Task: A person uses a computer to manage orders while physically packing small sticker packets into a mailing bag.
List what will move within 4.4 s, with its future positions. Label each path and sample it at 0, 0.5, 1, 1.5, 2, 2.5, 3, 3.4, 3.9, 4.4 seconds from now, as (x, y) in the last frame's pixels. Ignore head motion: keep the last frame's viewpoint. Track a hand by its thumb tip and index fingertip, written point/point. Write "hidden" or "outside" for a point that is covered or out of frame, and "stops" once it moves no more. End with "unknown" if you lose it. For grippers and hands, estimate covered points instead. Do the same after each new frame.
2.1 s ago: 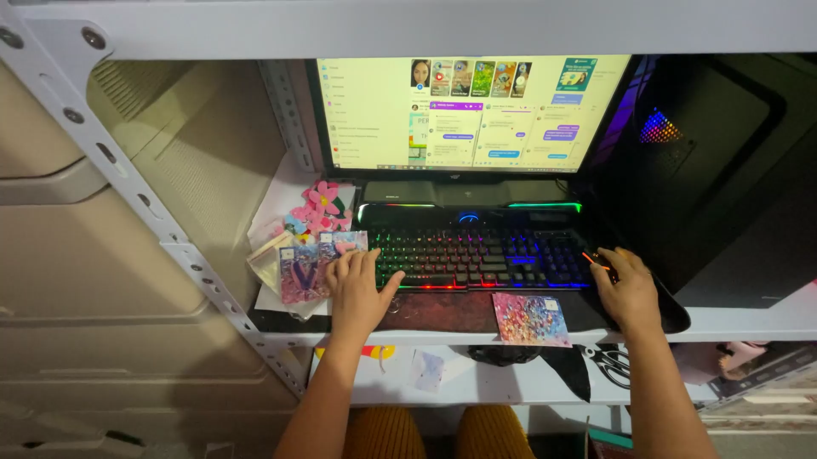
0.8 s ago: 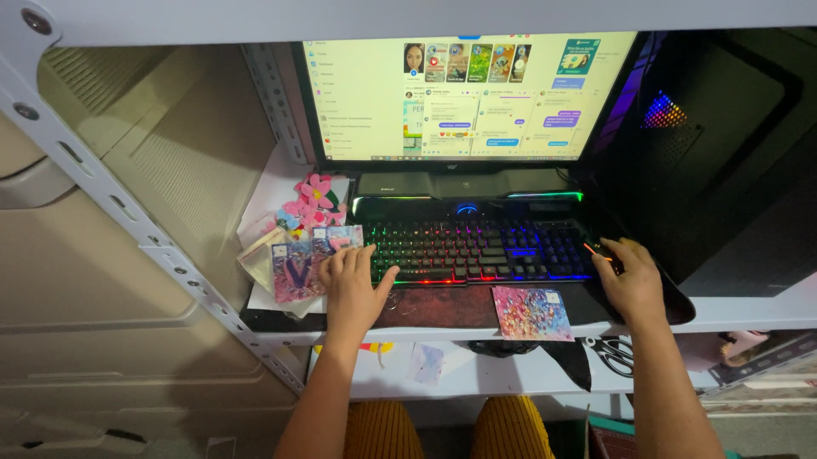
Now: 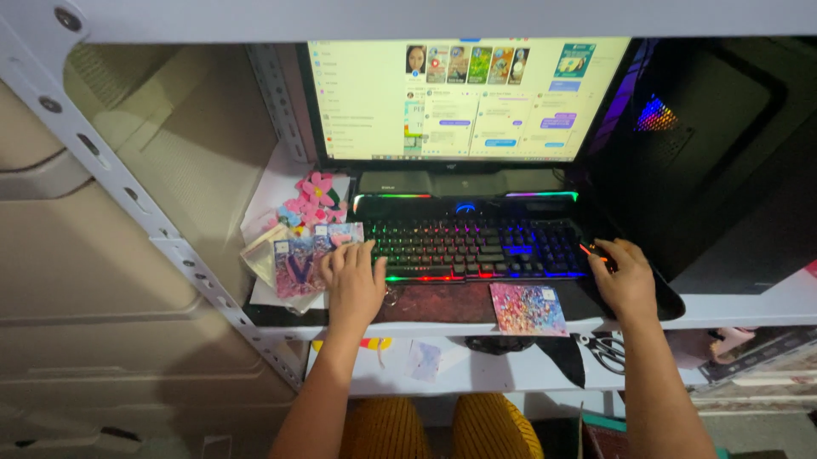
left hand: (383, 261)/(373, 243) (355, 268)/(359, 243) (367, 264)/(367, 234) (369, 268)/(373, 240) (370, 267)/(373, 243) (373, 262)/(375, 240) (375, 262)/(376, 238) (374, 261)/(376, 241) (376, 261)/(377, 242) (366, 269)/(366, 238)
right hand: (592, 254)/(598, 239) (592, 254)/(603, 239) (461, 281)/(466, 243) (424, 280)/(434, 235) (445, 277)/(457, 236) (407, 296)/(409, 256) (423, 269)/(438, 228) (418, 280)/(427, 259) (425, 289)/(427, 273) (442, 271)/(453, 232)

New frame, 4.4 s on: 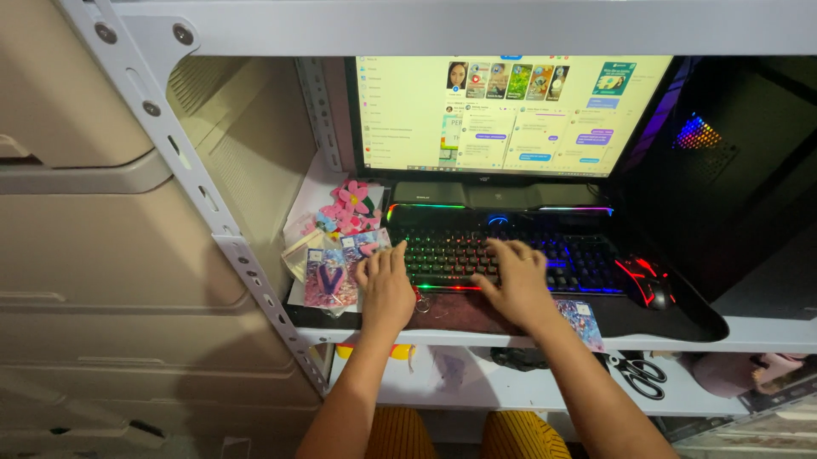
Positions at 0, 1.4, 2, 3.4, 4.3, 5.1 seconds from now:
left hand: (401, 275)/(402, 244) (421, 271)/(410, 251) (436, 276)/(416, 256) (432, 273)/(408, 249) (422, 268)/(408, 237) (420, 265)/(402, 243)
right hand: (476, 280)/(487, 242) (448, 282)/(454, 265) (461, 293)/(464, 283) (432, 286)/(440, 258) (458, 267)/(450, 248) (500, 282)/(503, 273)

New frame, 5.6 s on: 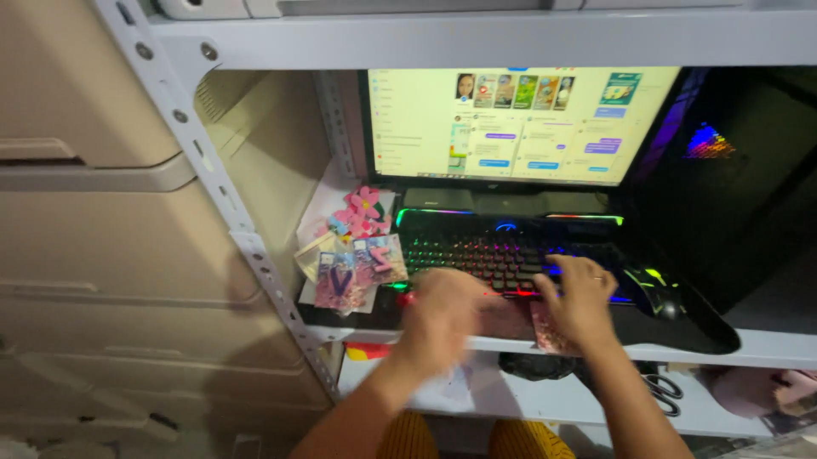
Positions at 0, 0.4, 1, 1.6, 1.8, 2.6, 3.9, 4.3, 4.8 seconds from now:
colorful card with pink letter Z: (380, 259) (380, 259) (380, 259) (372, 247) (360, 237) (399, 253) stops
colorful glitter-print backing card: (549, 329) (549, 329) (549, 329) (549, 329) (549, 329) (549, 329) (576, 328) (577, 330) (569, 336)
pink letter keychain: hidden hidden hidden hidden hidden hidden (562, 322) (571, 327) (576, 331)
right hand: (539, 278)/(549, 259) (611, 281)/(610, 280) (609, 289)/(609, 290) (602, 304)/(602, 302) (574, 356)/(584, 326) (581, 353)/(579, 338) (597, 339)/(585, 327) (584, 338)/(586, 329) (592, 349)/(596, 341)

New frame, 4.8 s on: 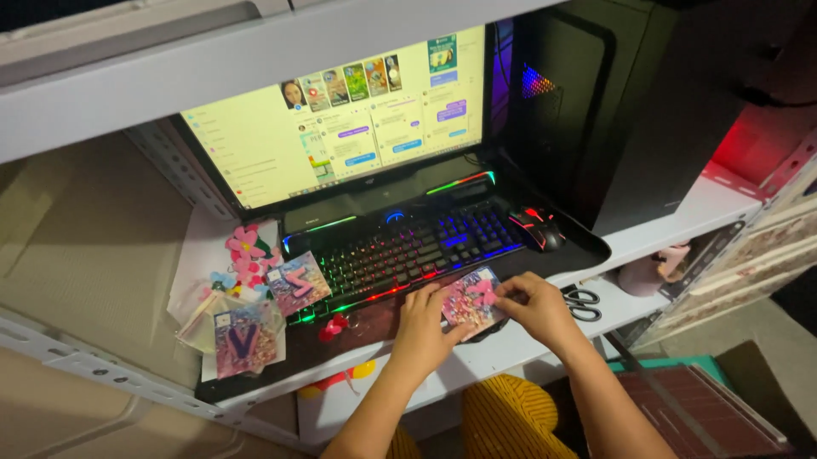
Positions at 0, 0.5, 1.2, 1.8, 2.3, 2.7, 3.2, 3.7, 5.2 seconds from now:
colorful glitter-print backing card: (471, 303) (459, 295) (463, 303) (458, 299) (417, 267) (418, 316) (400, 333) (402, 332) (415, 365)
pink letter keychain: (480, 293) (465, 292) (477, 302) (472, 298) (447, 310) (416, 324) (400, 330) (391, 344) (407, 360)
left hand: (471, 329)/(451, 294) (440, 301)/(426, 276) (460, 324)/(439, 289) (433, 299)/(428, 283) (394, 288)/(402, 287) (395, 334)/(386, 293) (393, 347)/(383, 324) (403, 355)/(387, 329) (411, 365)/(400, 353)
right hand: (498, 304)/(500, 295) (489, 292)/(487, 282) (476, 272)/(475, 264) (487, 264)/(484, 259) (482, 243)/(485, 249) (425, 282)/(426, 286) (423, 285)/(425, 291) (422, 316)/(423, 315) (421, 332)/(438, 338)

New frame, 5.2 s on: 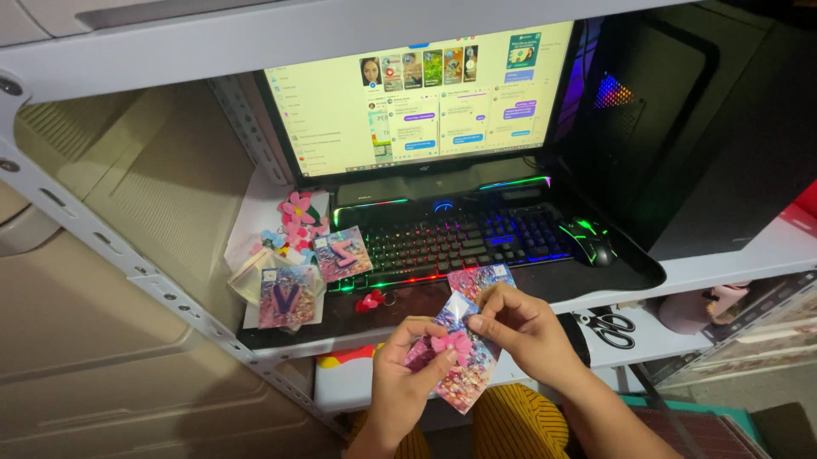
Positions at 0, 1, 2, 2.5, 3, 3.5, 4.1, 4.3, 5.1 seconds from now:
colorful glitter-print backing card: (460, 352) (467, 352) (455, 357) (461, 357) (446, 339) (448, 347) (450, 354) (450, 353) (447, 348)
pink letter keychain: (452, 346) (460, 359) (450, 362) (459, 365) (446, 347) (450, 355) stops
left hand: (455, 352)/(445, 338) (461, 364)/(461, 345) (448, 367)/(417, 316) (457, 369)/(430, 321) (445, 352)/(429, 317) (450, 358)/(449, 337) stops
right hand: (471, 321)/(487, 330) (473, 325)/(488, 330) (487, 345)/(494, 338) (488, 338)/(485, 344) (459, 360)/(467, 353) (463, 362)/(463, 357) (465, 363)/(468, 352) (474, 354)/(476, 349) (473, 349)/(458, 339)

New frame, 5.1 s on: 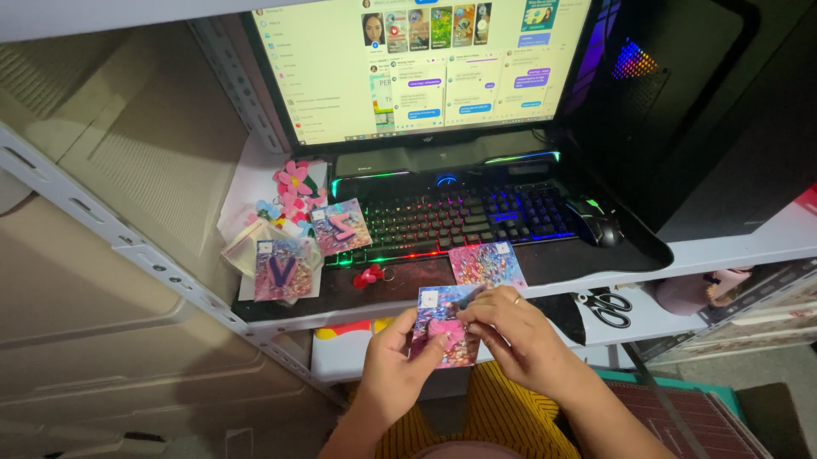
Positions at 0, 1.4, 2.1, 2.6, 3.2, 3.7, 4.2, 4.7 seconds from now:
colorful glitter-print backing card: (447, 326) (446, 333) (451, 333) (457, 337) (464, 338) (464, 350) (456, 354) (453, 353)
pink letter keychain: (446, 333) (450, 341) (455, 342) (460, 346) (464, 350) (475, 366) (485, 399) (484, 399)
left hand: (446, 335)/(448, 315) (449, 343)/(452, 328) (454, 345)/(456, 325) (454, 350)/(459, 323) (458, 354)/(464, 330) (465, 362)/(466, 334) (459, 353)/(449, 361) (457, 355)/(438, 365)
right hand: (475, 328)/(460, 317) (479, 328)/(477, 324) (477, 321)/(481, 300) (482, 324)/(478, 303) (478, 331)/(474, 304) (479, 338)/(474, 317) (472, 344)/(463, 327) (468, 348)/(457, 331)

